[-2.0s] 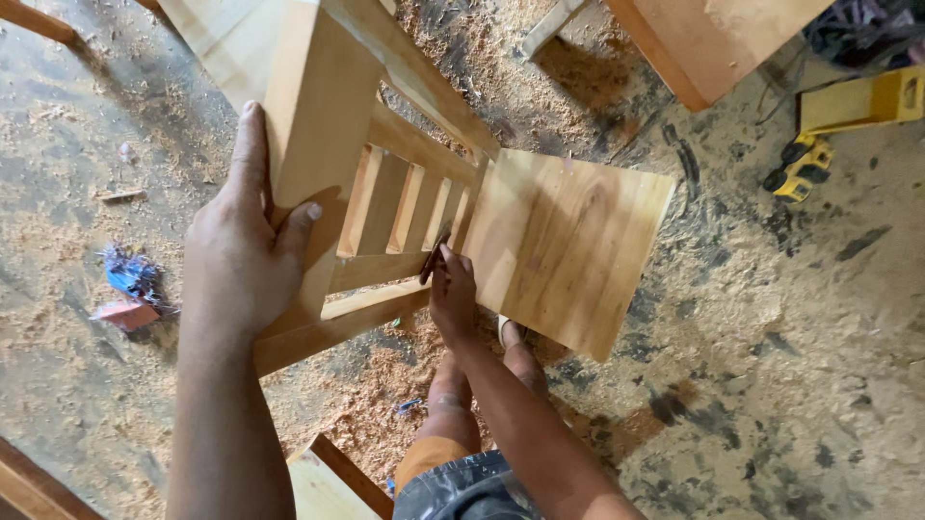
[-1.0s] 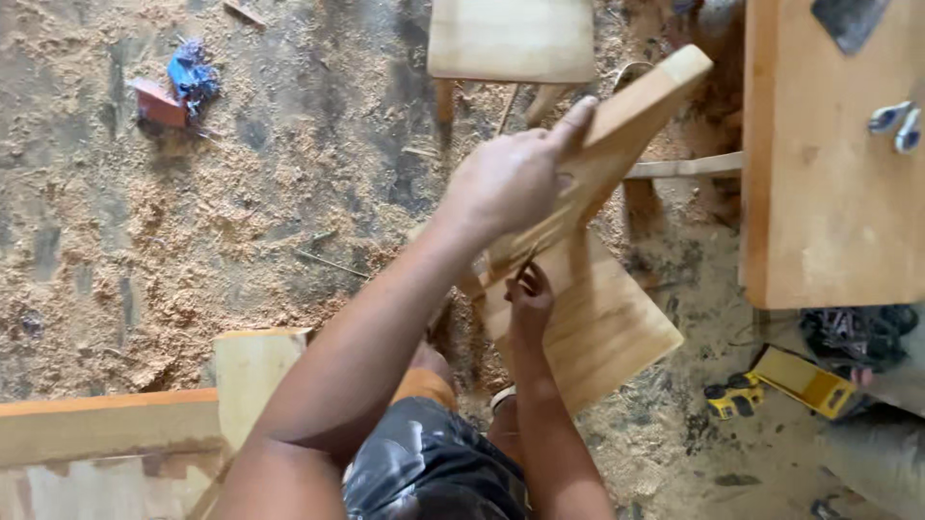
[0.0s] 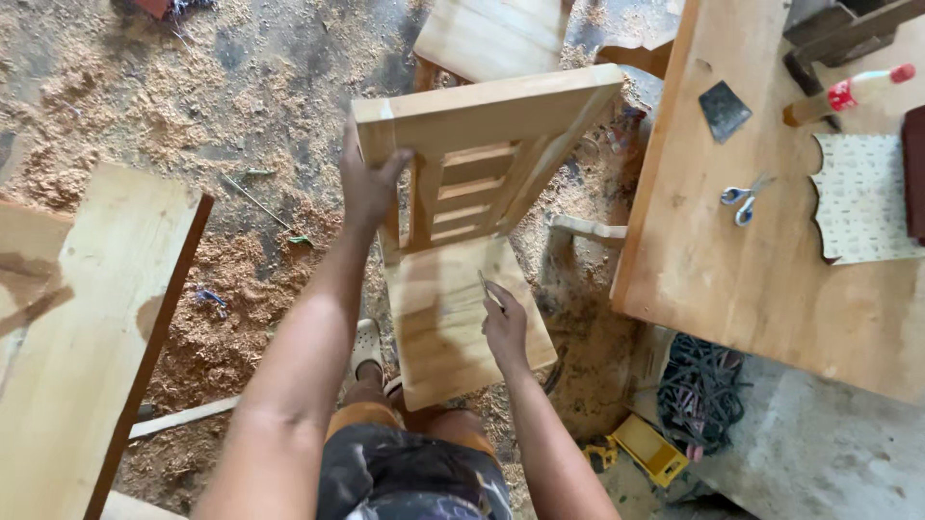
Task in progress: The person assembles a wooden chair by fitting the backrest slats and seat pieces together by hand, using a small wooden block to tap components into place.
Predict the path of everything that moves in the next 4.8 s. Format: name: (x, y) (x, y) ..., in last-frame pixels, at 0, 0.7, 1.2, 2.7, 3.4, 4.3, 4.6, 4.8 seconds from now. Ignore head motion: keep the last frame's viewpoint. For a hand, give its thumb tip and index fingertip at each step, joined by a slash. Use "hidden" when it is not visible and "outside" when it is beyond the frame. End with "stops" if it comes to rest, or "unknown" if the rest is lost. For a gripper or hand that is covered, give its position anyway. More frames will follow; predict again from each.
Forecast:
wooden chair with slatted backrest: (462, 217) (475, 186) (480, 178) (478, 174) (472, 181) (472, 183) (470, 183) (477, 178)
small folded piece of sandpaper: (487, 289) (444, 203) (450, 204) (451, 197) (497, 186) (500, 187) (497, 184) (454, 192)
left hand: (410, 144)/(362, 94) (403, 147)/(385, 145) (403, 143)/(386, 139) stops
right hand: (485, 298)/(484, 281) (438, 224)/(442, 191) (477, 224)/(471, 203) (463, 228)/(450, 194) (496, 209)/(488, 178) (494, 216)/(481, 185) (496, 209)/(479, 175) (483, 221)/(467, 184)

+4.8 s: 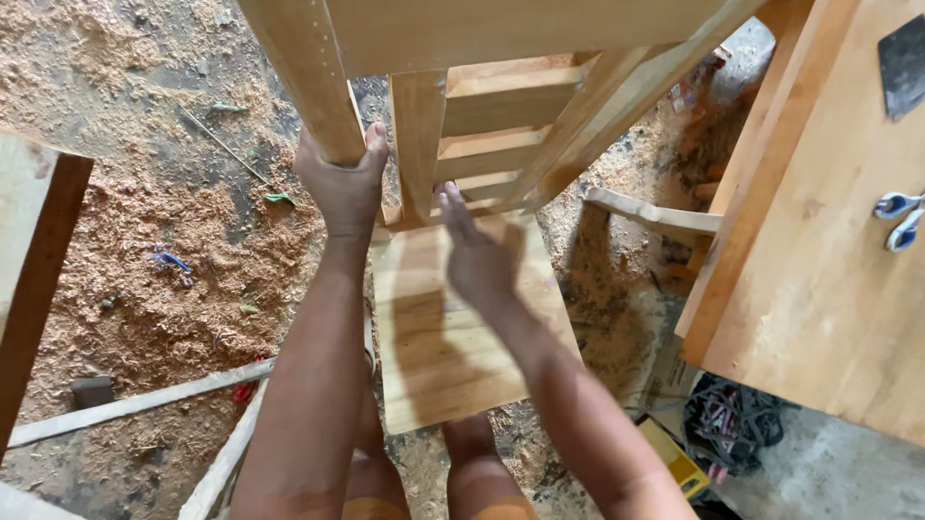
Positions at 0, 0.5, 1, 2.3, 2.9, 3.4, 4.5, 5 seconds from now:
wooden chair with slatted backrest: (474, 188) (474, 186) (465, 189) (430, 143) (440, 135) (475, 202) (633, 465) outside
small folded piece of sandpaper: (442, 194) (449, 196) (503, 186) (398, 96) (408, 55) (460, 257) outside outside
left hand: (379, 129)/(351, 122) (373, 128)/(346, 120) (379, 123)/(348, 117) (257, 49)/(312, 52) (271, 55)/(316, 57) (321, 129)/(345, 118) (640, 391)/(586, 371) outside
right hand: (477, 233)/(460, 185) (479, 234)/(468, 185) (494, 218)/(481, 176) (336, 161)/(380, 99) (346, 142)/(384, 80) (460, 313)/(473, 259) outside outside

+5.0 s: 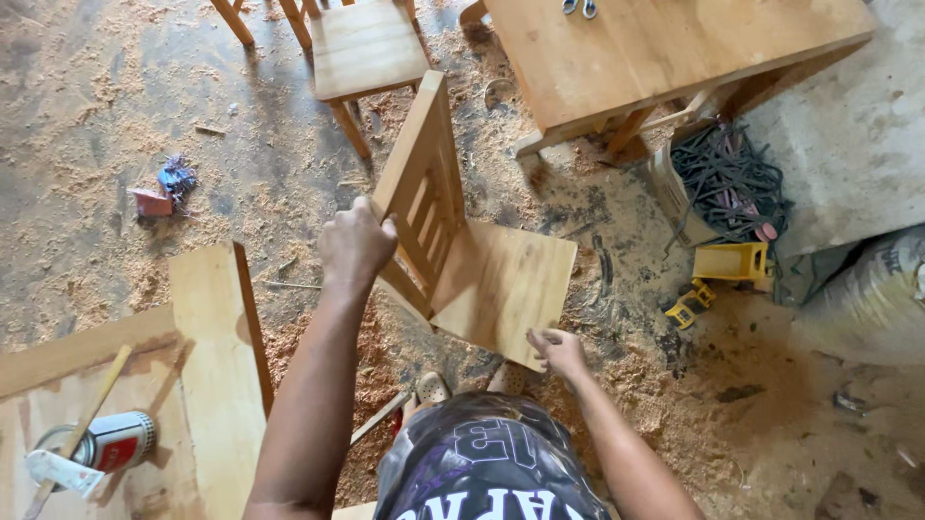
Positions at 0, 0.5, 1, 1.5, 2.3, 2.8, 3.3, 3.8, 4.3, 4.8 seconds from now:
wooden chair with slatted backrest: (448, 253) (435, 277) (469, 270) (461, 282) (447, 286) (406, 287) (434, 290) (466, 278) (479, 282) (447, 279)
small folded piece of sandpaper: (538, 342) (495, 329) (493, 303) (473, 326) (470, 327) (474, 325) (478, 312) (472, 332) (489, 319) (484, 321)
left hand: (390, 216)/(367, 222) (407, 239)/(394, 235) (458, 282)/(416, 256) (420, 296)/(386, 240) (352, 341)/(355, 328) (341, 338)/(342, 325) (385, 331)/(383, 309) (445, 284)/(428, 260) (454, 235)/(429, 204) (403, 257)/(370, 235)
right hand: (529, 334)/(539, 334) (492, 327)/(498, 329) (497, 316)/(490, 304) (478, 333)/(468, 329) (470, 329)/(464, 328) (473, 324)/(470, 322) (473, 308)/(470, 313) (468, 318)/(456, 328) (490, 308)/(470, 327) (490, 314)/(467, 331)

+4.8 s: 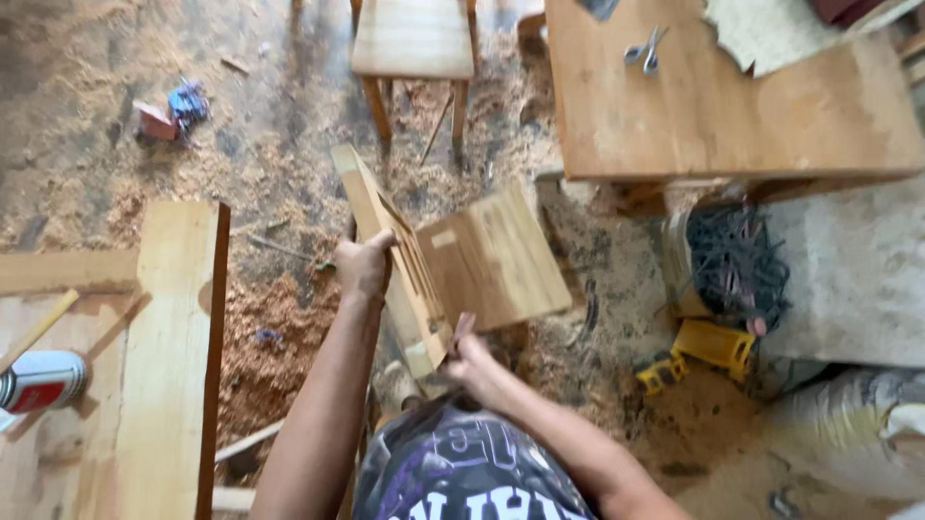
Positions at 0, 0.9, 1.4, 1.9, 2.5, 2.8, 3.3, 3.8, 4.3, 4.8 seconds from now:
wooden chair with slatted backrest: (434, 274) (370, 320) (385, 365) (395, 358) (417, 362) (420, 360) (418, 358) (413, 359) (419, 355) (417, 351)
small folded piece of sandpaper: (464, 328) (478, 298) (481, 315) (465, 332) (452, 388) (439, 374) (439, 362) (443, 353) (451, 344) (448, 354)
left hand: (390, 240)/(360, 208) (320, 346)/(291, 350) (347, 439)/(327, 429) (378, 453)/(371, 440) (417, 480)/(417, 465) (417, 471)/(413, 450) (416, 479)/(413, 464) (411, 474)/(408, 459) (380, 463)/(332, 473) (416, 378)/(397, 364)
right hand: (472, 322)/(444, 333) (468, 315)/(465, 309) (492, 334)/(486, 327) (478, 349)/(470, 326) (465, 413)/(450, 390) (456, 406)/(437, 375) (437, 398)/(439, 348) (435, 388)/(441, 343) (442, 385)/(450, 340) (446, 396)/(448, 348)

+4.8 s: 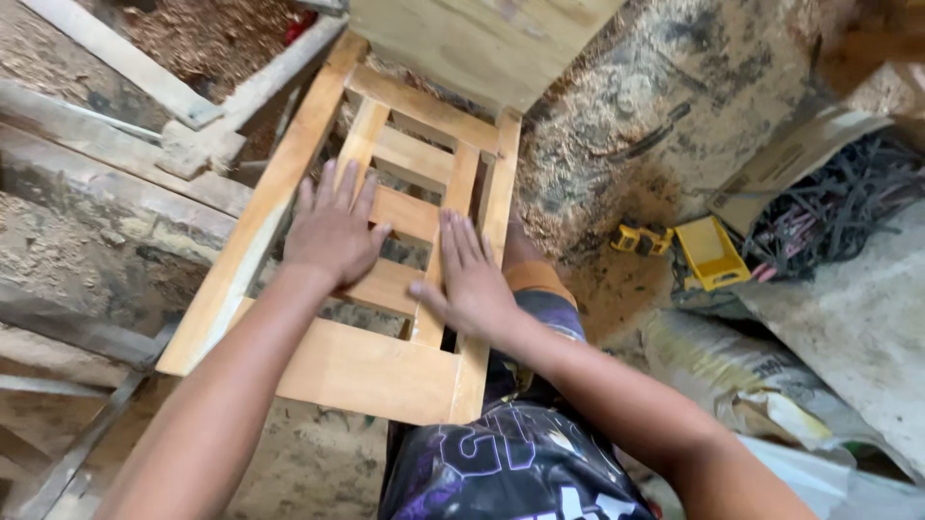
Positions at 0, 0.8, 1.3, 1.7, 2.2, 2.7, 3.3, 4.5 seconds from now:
left hand: (388, 221)/(371, 171) (379, 168)/(363, 126) (377, 163)/(363, 124) (377, 160)/(362, 121) (377, 159)/(363, 119) (376, 165)/(362, 125) stops
right hand: (413, 276)/(453, 209) (413, 209)/(459, 149) (401, 251)/(448, 179) (411, 203)/(458, 152) (413, 212)/(463, 157) (411, 193)/(464, 147) (417, 184)/(468, 142) (417, 197)/(463, 148)

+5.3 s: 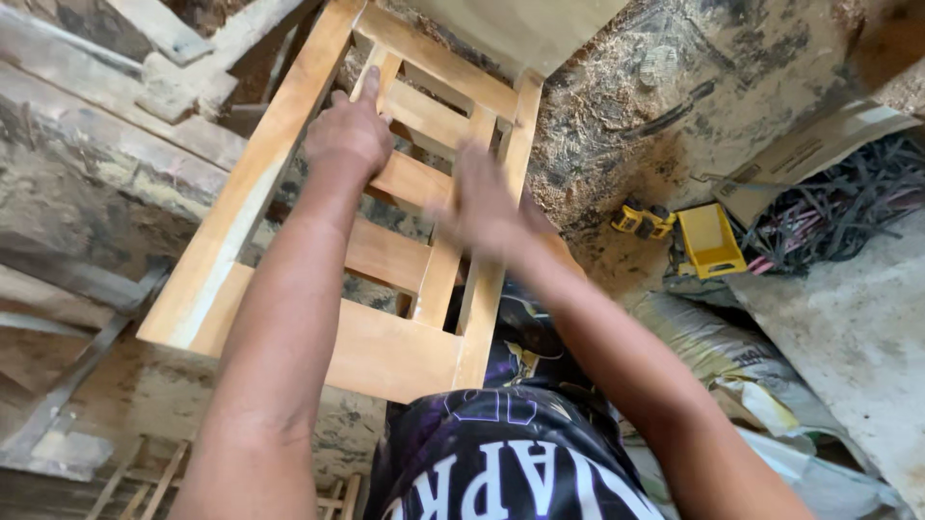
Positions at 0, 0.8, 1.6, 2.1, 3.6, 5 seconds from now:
wooden chair with slatted backrest: (422, 133) (423, 135) (417, 165) (437, 173) (407, 167) (417, 158)
left hand: (384, 114)/(368, 64) (386, 114)/(369, 63) (467, 333)/(468, 262) (392, 398)/(377, 330) (362, 382)/(347, 358) (364, 388)/(346, 359)
right hand: (421, 227)/(459, 153) (453, 224)/(446, 184) (468, 231)/(497, 176) (468, 228)/(506, 174) (450, 159)/(505, 121) (458, 136)/(514, 104)

